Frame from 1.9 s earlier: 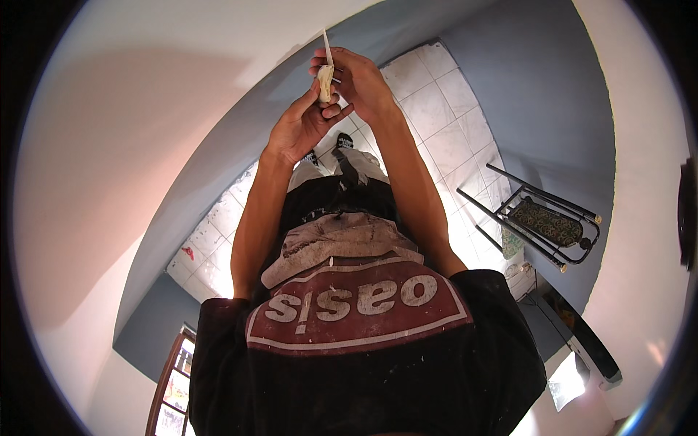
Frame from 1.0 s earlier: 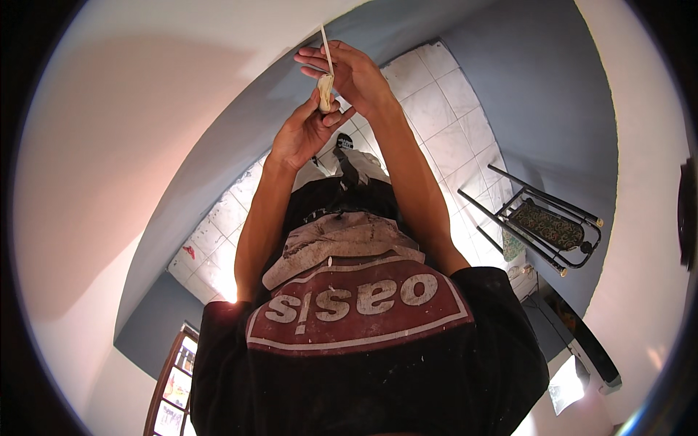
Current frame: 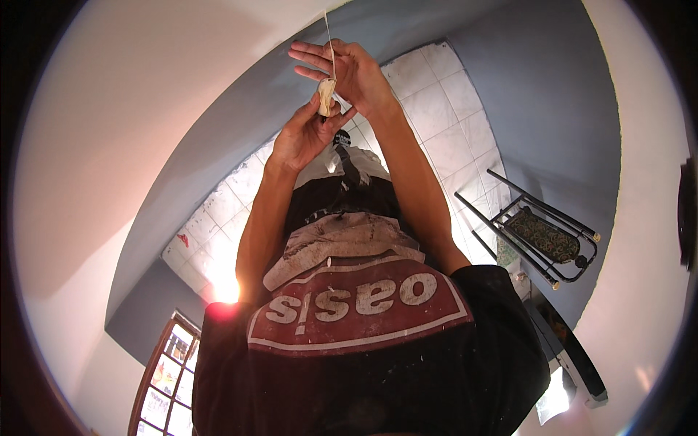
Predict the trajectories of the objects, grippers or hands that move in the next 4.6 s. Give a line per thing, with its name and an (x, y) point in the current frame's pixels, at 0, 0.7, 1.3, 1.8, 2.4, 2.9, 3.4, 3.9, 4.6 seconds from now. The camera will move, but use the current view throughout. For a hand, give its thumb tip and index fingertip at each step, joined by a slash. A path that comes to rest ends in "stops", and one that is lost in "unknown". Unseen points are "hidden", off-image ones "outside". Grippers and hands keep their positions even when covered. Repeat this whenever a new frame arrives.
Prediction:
wad of cream masking tape: (326, 96) (332, 101) (335, 104) (328, 99) (350, 71) (347, 71) (350, 72) (364, 76) (385, 75)
left hand: (313, 94)/(333, 98) (320, 94)/(336, 108) (326, 94)/(340, 107) (327, 75)/(344, 96) (341, 69)/(359, 69) (341, 64)/(350, 75) (346, 65)/(356, 77) (355, 68)/(372, 78) (374, 65)/(393, 73)
right hand: (340, 43)/(319, 55) (351, 51)/(330, 64) (363, 114)/(357, 86) (337, 106)/(341, 95) (352, 66)/(365, 70) (371, 54)/(360, 49) (372, 32)/(353, 34) (375, 32)/(361, 38) (393, 28)/(373, 39)

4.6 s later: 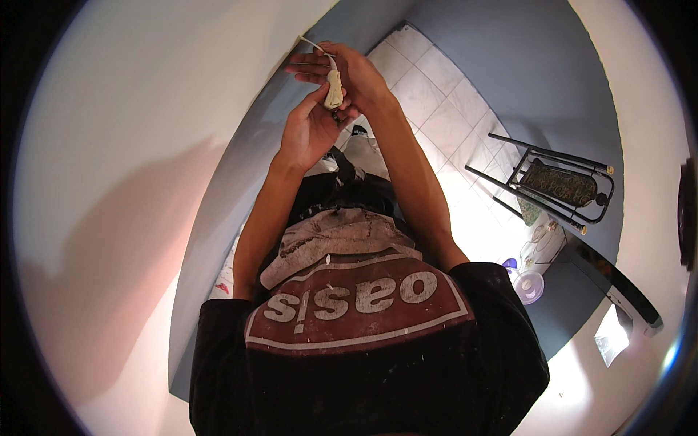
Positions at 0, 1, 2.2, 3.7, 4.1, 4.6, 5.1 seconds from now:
wad of cream masking tape: (334, 90) (338, 83) (354, 70) (374, 68) (363, 93) (331, 99) (347, 104)
left hand: (320, 86)/(340, 87) (330, 75)/(344, 80) (349, 60)/(363, 68) (371, 59)/(385, 64) (362, 80)/(370, 89) (328, 90)/(338, 103) (337, 95)/(357, 101)
right hand: (323, 44)/(310, 61) (339, 36)/(312, 55) (358, 28)/(341, 38) (381, 27)/(354, 35) (364, 49)/(345, 66) (352, 49)/(335, 71) (359, 103)/(353, 76)

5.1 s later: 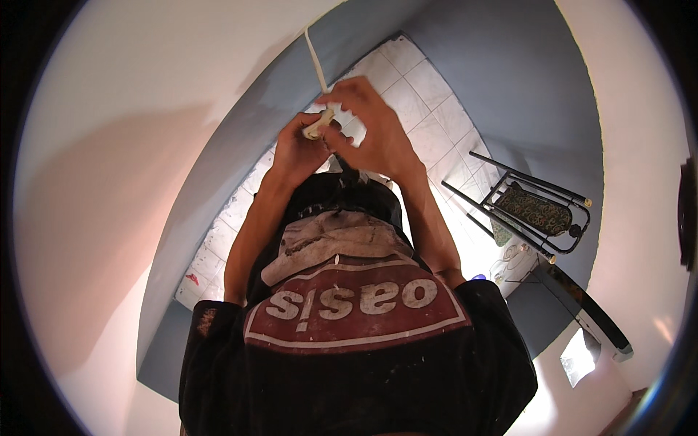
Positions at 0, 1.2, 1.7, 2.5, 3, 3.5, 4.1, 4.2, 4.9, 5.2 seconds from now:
wad of cream masking tape: (318, 124) (324, 85) (312, 94) (306, 49) (307, 53) (306, 54) (313, 58) (317, 59) (328, 61) (342, 63)
left hand: (311, 113)/(330, 120) (314, 99)/(329, 94) (303, 84)/(316, 92) (300, 60)/(323, 58) (301, 53)/(316, 59) (298, 52)/(316, 61) (307, 54)/(325, 63) (309, 54)/(327, 63) (319, 57)/(338, 65) (332, 57)/(352, 67)
right hand: (329, 126)/(325, 99) (325, 95)/(329, 67) (326, 94)/(318, 82) (315, 53)/(327, 49) (323, 27)/(309, 36) (317, 30)/(308, 42) (324, 27)/(309, 38) (325, 26)/(310, 37) (333, 26)/(322, 36) (345, 28)/(332, 39)

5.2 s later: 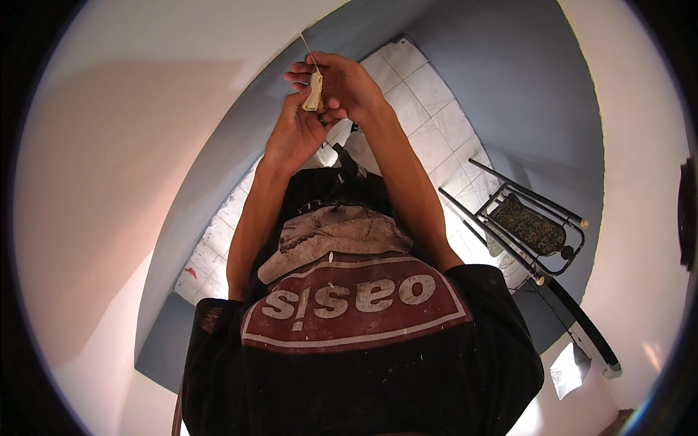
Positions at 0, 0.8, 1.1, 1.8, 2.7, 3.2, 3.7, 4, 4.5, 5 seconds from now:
wad of cream masking tape: (314, 93) (326, 95) (319, 104) (319, 66) (328, 66) (330, 58) (334, 54) (331, 50) (349, 41) (358, 35)
left hand: (303, 87)/(323, 98) (316, 91)/(339, 95) (312, 89)/(336, 93) (303, 73)/(336, 67) (315, 68)/(332, 75) (316, 58)/(335, 64) (335, 68)/(325, 50) (325, 60)/(325, 46) (340, 50)/(346, 35) (340, 36)/(365, 36)
right hand: (317, 54)/(305, 66) (348, 72)/(335, 58) (329, 114)/(315, 98) (320, 74)/(330, 65) (346, 61)/(336, 44) (337, 62)/(324, 46) (341, 59)/(331, 45) (339, 60)/(349, 35) (351, 52)/(360, 31) (356, 46)/(369, 36)

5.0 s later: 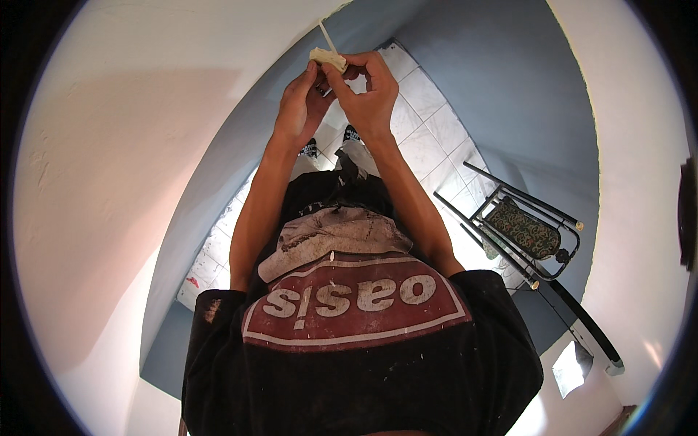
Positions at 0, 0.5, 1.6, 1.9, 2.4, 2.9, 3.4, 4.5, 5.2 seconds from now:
wad of cream masking tape: (328, 59) (329, 54) (311, 61) (313, 65) (324, 66) (336, 68) (355, 68) (383, 78) (367, 77)
left hand: (310, 62)/(337, 58) (313, 53)/(338, 51) (307, 53)/(321, 56) (310, 56)/(325, 59) (319, 56)/(333, 60) (330, 56)/(343, 62) (349, 55)/(361, 64) (378, 63)/(388, 72) (366, 66)/(376, 76)
right hand: (327, 71)/(339, 60) (322, 69)/(344, 66) (322, 25)/(308, 36) (323, 23)/(312, 31) (331, 23)/(319, 31) (344, 23)/(332, 36) (365, 22)/(355, 35) (397, 33)/(366, 38) (390, 45)/(367, 48)

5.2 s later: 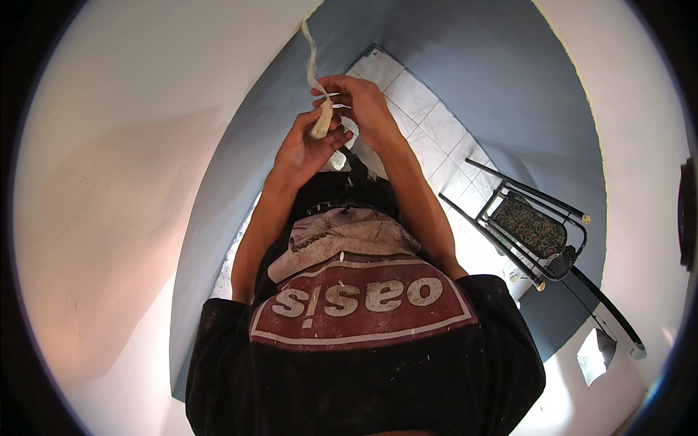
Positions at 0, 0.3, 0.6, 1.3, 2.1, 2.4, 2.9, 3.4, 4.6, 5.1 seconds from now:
wad of cream masking tape: (323, 119) (322, 126) (314, 134) (326, 87) (315, 92) (312, 77) (310, 54) (310, 51) (312, 59) (317, 63)
left hand: (318, 109)/(330, 117) (316, 113)/(332, 120) (309, 110)/(334, 114) (305, 88)/(328, 86) (302, 76)/(322, 76) (291, 68)/(328, 75) (297, 57)/(318, 52) (297, 50)/(320, 48) (302, 61)/(321, 49) (304, 60)/(327, 51)
right hand: (340, 80)/(320, 86) (347, 107)/(333, 89) (326, 141)/(314, 124) (319, 95)/(335, 79) (328, 103)/(314, 82) (326, 84)/(321, 69) (309, 51)/(322, 41) (327, 28)/(315, 33) (302, 26)/(295, 36) (308, 26)/(293, 39)

